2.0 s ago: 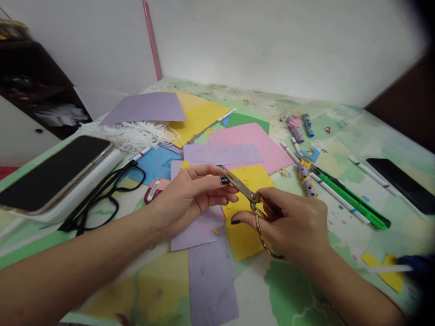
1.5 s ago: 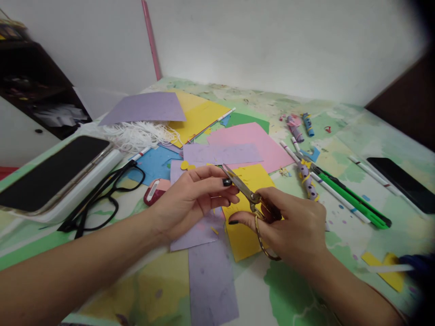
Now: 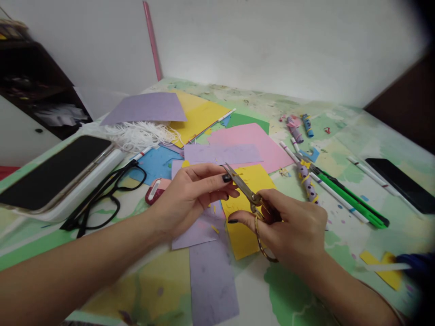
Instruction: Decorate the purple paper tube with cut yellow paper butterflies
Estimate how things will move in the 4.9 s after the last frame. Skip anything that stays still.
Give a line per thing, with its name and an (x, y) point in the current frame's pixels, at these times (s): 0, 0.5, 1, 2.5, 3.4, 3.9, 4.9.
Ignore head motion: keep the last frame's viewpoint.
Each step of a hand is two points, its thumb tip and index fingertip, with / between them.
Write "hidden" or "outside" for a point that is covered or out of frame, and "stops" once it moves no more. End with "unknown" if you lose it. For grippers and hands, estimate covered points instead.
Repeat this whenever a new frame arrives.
gold-handled scissors: (256, 200) (256, 199) (256, 199) (256, 199) (259, 195) (254, 184) (255, 178)
small yellow paper butterfly: (230, 181) (233, 183) (233, 183) (229, 183) (222, 177) (230, 181) (245, 194)
left hand: (231, 177)/(233, 176) (234, 179)/(238, 178) (233, 178)/(236, 179) (228, 178)/(230, 177) (227, 171)/(228, 171) (231, 179)/(221, 172) (242, 204)/(253, 203)
right hand: (233, 207)/(261, 212) (231, 209)/(257, 208) (233, 208)/(260, 211) (233, 211)/(271, 222) (238, 205)/(269, 214) (260, 194)/(257, 190) (248, 195)/(249, 199)

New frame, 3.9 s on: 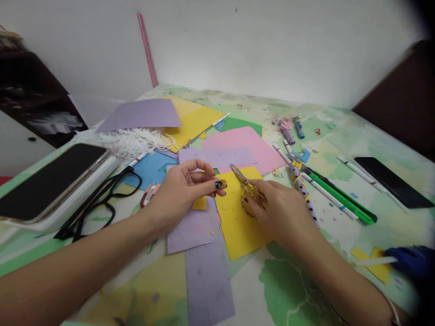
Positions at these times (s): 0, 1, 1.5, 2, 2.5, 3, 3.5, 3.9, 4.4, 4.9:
small yellow paper butterfly: (222, 184) (237, 196) (240, 195) (238, 196) (238, 196) (238, 199) (237, 197) (236, 196) (236, 202) (228, 192)
left hand: (223, 181)/(214, 175) (234, 206)/(244, 204) (229, 199)/(241, 200) (226, 198)/(236, 198) (227, 199)/(236, 198) (230, 203)/(239, 201) (231, 196)/(234, 196) (230, 195)/(232, 195) (234, 202)/(235, 202) (225, 191)/(227, 191)
right hand: (254, 195)/(250, 192) (240, 197)/(241, 201) (244, 190)/(240, 203) (237, 206)/(239, 198) (238, 204)/(238, 201) (238, 205)/(238, 202) (240, 205)/(241, 204) (241, 204)/(241, 203) (241, 209)/(241, 210) (253, 190)/(249, 191)

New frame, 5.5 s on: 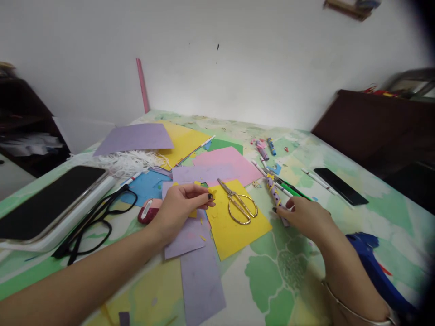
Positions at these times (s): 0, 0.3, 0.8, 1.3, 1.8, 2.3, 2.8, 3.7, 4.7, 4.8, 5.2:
small yellow paper butterfly: (213, 193) (214, 192) (216, 188) (206, 180) (207, 187) (233, 222) (233, 225) (235, 224) (234, 218) stops
purple polka-dot paper tube: (277, 199) (275, 199) (239, 201) (214, 210) (218, 214) (262, 209) (264, 206) (269, 211) (261, 209) (262, 209) (272, 212)
left hand: (214, 194)/(212, 194) (215, 194)/(213, 193) (215, 191)/(212, 188) (209, 184)/(206, 182) (210, 189)/(208, 186) (234, 222)/(229, 224) (234, 230)/(227, 227) (233, 225)/(228, 223) (234, 221)/(227, 219) (233, 221)/(225, 219) (236, 220)/(228, 215)
right hand: (281, 208)/(287, 213) (283, 213)/(281, 218) (244, 234)/(242, 232) (220, 247)/(217, 244) (223, 248)/(221, 245) (242, 223)/(239, 217) (240, 222)/(243, 221) (250, 216)/(244, 218) (242, 220)/(239, 220) (242, 220)/(240, 220) (254, 215)/(241, 224)

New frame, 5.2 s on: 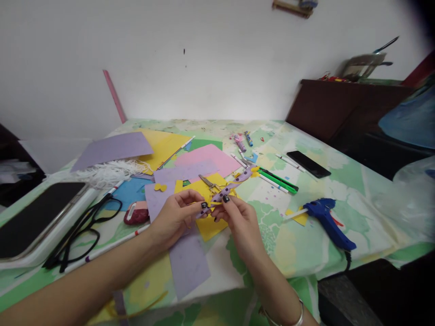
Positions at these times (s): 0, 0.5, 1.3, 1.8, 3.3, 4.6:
purple polka-dot paper tube: (229, 188) (222, 182) (224, 185) (234, 188) stops
blue hot glue gun: (326, 217) (323, 214) (344, 217) (263, 246) (256, 243) (255, 241)
left hand: (209, 203)/(203, 201) (204, 200)/(199, 195) (205, 202)/(204, 197) (207, 209)/(209, 208) (203, 209)/(210, 207) (201, 208)/(209, 207)
right hand: (221, 196)/(214, 206) (309, 225)/(325, 218) (337, 235)/(325, 224) (261, 263)/(245, 251) (251, 258)/(243, 255) (249, 256)/(242, 255)

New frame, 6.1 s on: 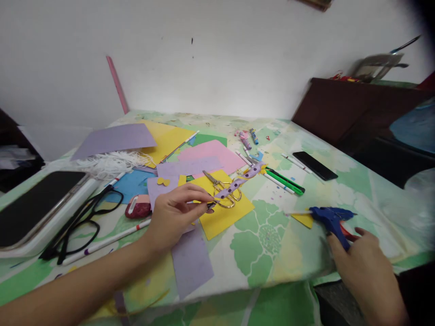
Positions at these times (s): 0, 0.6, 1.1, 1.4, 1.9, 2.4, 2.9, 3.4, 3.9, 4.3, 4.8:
small yellow paper butterfly: (213, 201) (216, 206) (219, 206) (217, 205) (219, 208) (221, 208) (221, 209) (220, 211) (219, 210) (218, 208) (212, 194)
purple polka-dot paper tube: (238, 183) (242, 188) (241, 190) (238, 190) (240, 190) (242, 189) (242, 190) (244, 189) (243, 189) (240, 187) (229, 177)
left hand: (209, 202)/(214, 202) (211, 208)/(217, 205) (213, 207)/(218, 205) (212, 206)/(217, 205) (211, 208)/(217, 206) (211, 208)/(218, 207) (212, 208)/(219, 209) (211, 211)/(219, 211) (210, 210)/(219, 211) (210, 212)/(219, 201) (209, 198)/(208, 188)
right hand: (330, 232)/(342, 227) (227, 210)/(219, 207) (234, 209)/(229, 210) (240, 203)/(241, 205) (227, 209)/(228, 211) (229, 207)/(229, 210) (228, 209)/(228, 212) (227, 210)/(232, 212) (225, 211)/(227, 216) (224, 210)/(225, 219) (244, 196)/(237, 202)

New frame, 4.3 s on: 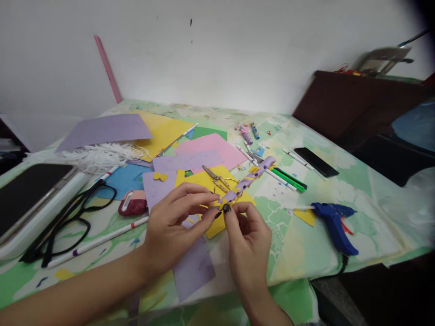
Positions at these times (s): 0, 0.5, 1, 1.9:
small yellow paper butterfly: (221, 206) (214, 191) (226, 202) (221, 206)
purple polka-dot paper tube: (245, 184) (232, 173) (243, 181) (236, 190)
left hand: (212, 210)/(222, 200) (211, 195)/(210, 184) (223, 208)/(221, 195) (223, 208)/(225, 205)
right hand: (227, 208)/(228, 217) (249, 193)/(241, 200) (235, 193)/(232, 193) (228, 200)/(227, 201)

